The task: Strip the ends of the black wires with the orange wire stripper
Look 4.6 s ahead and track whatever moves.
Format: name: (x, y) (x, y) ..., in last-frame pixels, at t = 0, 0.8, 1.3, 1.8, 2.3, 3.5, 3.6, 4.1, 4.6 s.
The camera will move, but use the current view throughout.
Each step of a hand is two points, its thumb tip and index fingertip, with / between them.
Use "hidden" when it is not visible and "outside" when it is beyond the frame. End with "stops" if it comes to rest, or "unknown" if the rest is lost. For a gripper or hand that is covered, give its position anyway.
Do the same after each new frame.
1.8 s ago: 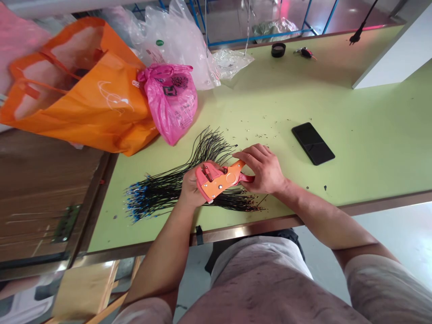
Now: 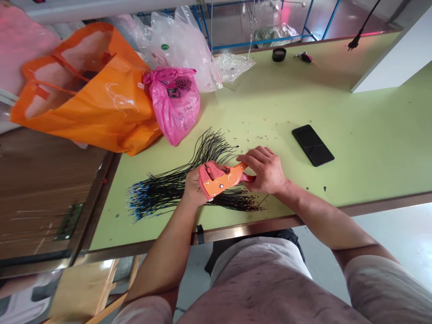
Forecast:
orange wire stripper: (223, 180) (229, 161) (223, 165) (242, 143) (227, 159) (219, 169) (219, 169) (219, 173) (220, 174)
small bunch of black wires: hidden (191, 179) (189, 180) (187, 178) (180, 177) hidden hidden hidden hidden
left hand: (211, 164)/(215, 173) (233, 173)/(233, 164) (234, 177)/(233, 166) (219, 164)/(225, 166) (215, 162)/(210, 164) (219, 170)/(216, 166) (219, 169)/(215, 166) (215, 170)/(215, 167) (212, 175)/(218, 167)
right hand: (236, 173)/(236, 162) (237, 176)/(240, 154) (236, 178)/(233, 157) (239, 160)/(245, 150) (233, 171)/(241, 153) (230, 177)/(235, 155) stops

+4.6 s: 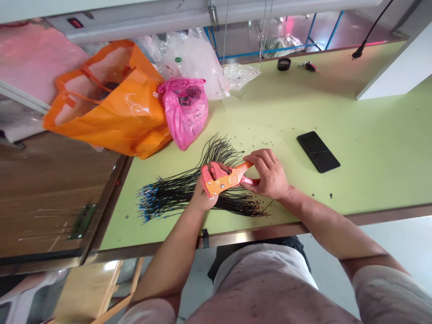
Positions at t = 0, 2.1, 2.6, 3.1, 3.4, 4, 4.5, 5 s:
orange wire stripper: (226, 179) (227, 180) (231, 171) (263, 135) (261, 135) (264, 131) (263, 131) (257, 139)
small bunch of black wires: hidden hidden hidden hidden hidden (203, 191) (203, 185) (200, 181)
left hand: (219, 180)/(224, 172) (225, 179)/(225, 174) (228, 176)/(227, 172) (233, 173)/(228, 155) (222, 168)/(217, 155) (240, 188)/(240, 188) (236, 179)/(238, 177) (236, 169)/(231, 172)
right hand: (237, 180)/(241, 160) (238, 177)/(244, 164) (239, 177)/(246, 165) (253, 151)/(260, 148) (252, 152)/(260, 149) (256, 146)/(262, 143) (254, 148)/(261, 145) (250, 159)/(254, 155)

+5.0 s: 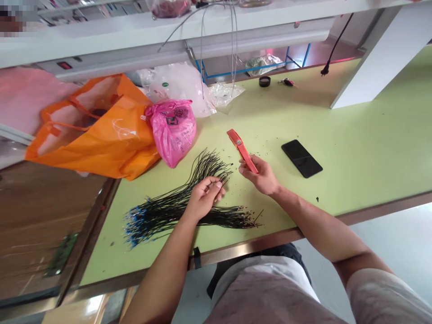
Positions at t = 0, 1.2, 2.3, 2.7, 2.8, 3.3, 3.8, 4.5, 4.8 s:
orange wire stripper: (242, 151) (238, 160) (236, 161) (238, 159) (239, 158) (236, 163) (236, 166) (223, 200) (227, 173)
left hand: (224, 182)/(220, 185) (223, 182)/(224, 188) (227, 183)/(220, 186) (228, 184)/(222, 185) (230, 186)/(224, 187) (232, 188)/(227, 187) (234, 187)/(228, 187) (220, 177)/(219, 179) (222, 182)/(220, 181)
right hand: (237, 170)/(241, 167) (229, 185)/(233, 175) (231, 185)/(232, 176) (230, 183)/(234, 174) (230, 184)/(234, 175) (228, 188)/(234, 179) (232, 188)/(234, 180) (237, 198)/(227, 188) (236, 183)/(235, 170)

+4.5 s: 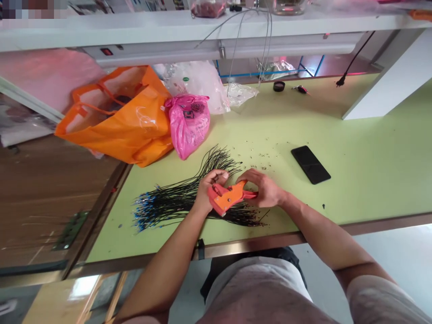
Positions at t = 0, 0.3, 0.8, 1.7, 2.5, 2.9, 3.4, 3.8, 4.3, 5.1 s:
orange wire stripper: (230, 196) (237, 171) (242, 165) (243, 162) (228, 183) stops
left hand: (230, 174)/(228, 176) (232, 179)/(229, 178) (232, 181)/(236, 182) (233, 178)/(233, 177) (225, 175)/(220, 176) (232, 184)/(226, 179) (226, 181)/(223, 181) (229, 185)/(224, 181) (221, 178)/(224, 182) (225, 181)/(225, 181)
right hand: (244, 197)/(235, 186) (244, 182)/(244, 169) (242, 180)/(243, 170) (242, 178)/(245, 168) (239, 186)/(238, 174) (241, 185)/(239, 172) stops

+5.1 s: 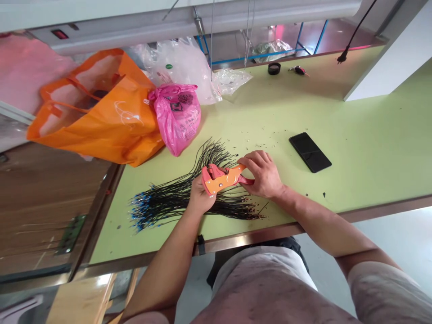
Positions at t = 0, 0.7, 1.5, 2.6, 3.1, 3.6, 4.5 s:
left hand: (219, 175)/(220, 175) (224, 179)/(218, 179) (208, 171)/(216, 175) (208, 173)/(214, 178) unknown
right hand: (235, 176)/(236, 163) (237, 176)/(241, 172) (231, 184)/(233, 162) (235, 180)/(239, 169) (233, 180)/(237, 163) stops

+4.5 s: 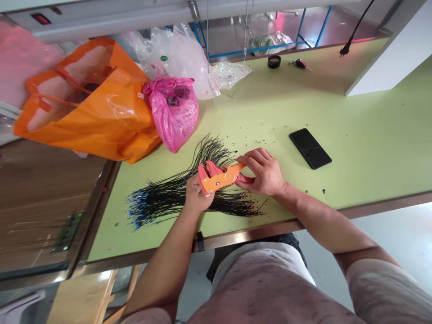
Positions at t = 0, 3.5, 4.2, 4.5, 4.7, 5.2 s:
orange wire stripper: (221, 178) (221, 177) (221, 178) (223, 172) (243, 149) (251, 139)
left hand: (225, 178)/(218, 177) (225, 177)/(220, 178) (224, 177)/(219, 176) (225, 177)/(223, 174) (219, 169)/(223, 168) (224, 172)/(224, 163)
right hand: (232, 177)/(236, 162) (231, 179)/(234, 162) (230, 181)/(234, 164) (231, 179)/(238, 170) (236, 167)/(243, 154) (242, 157)/(250, 151)

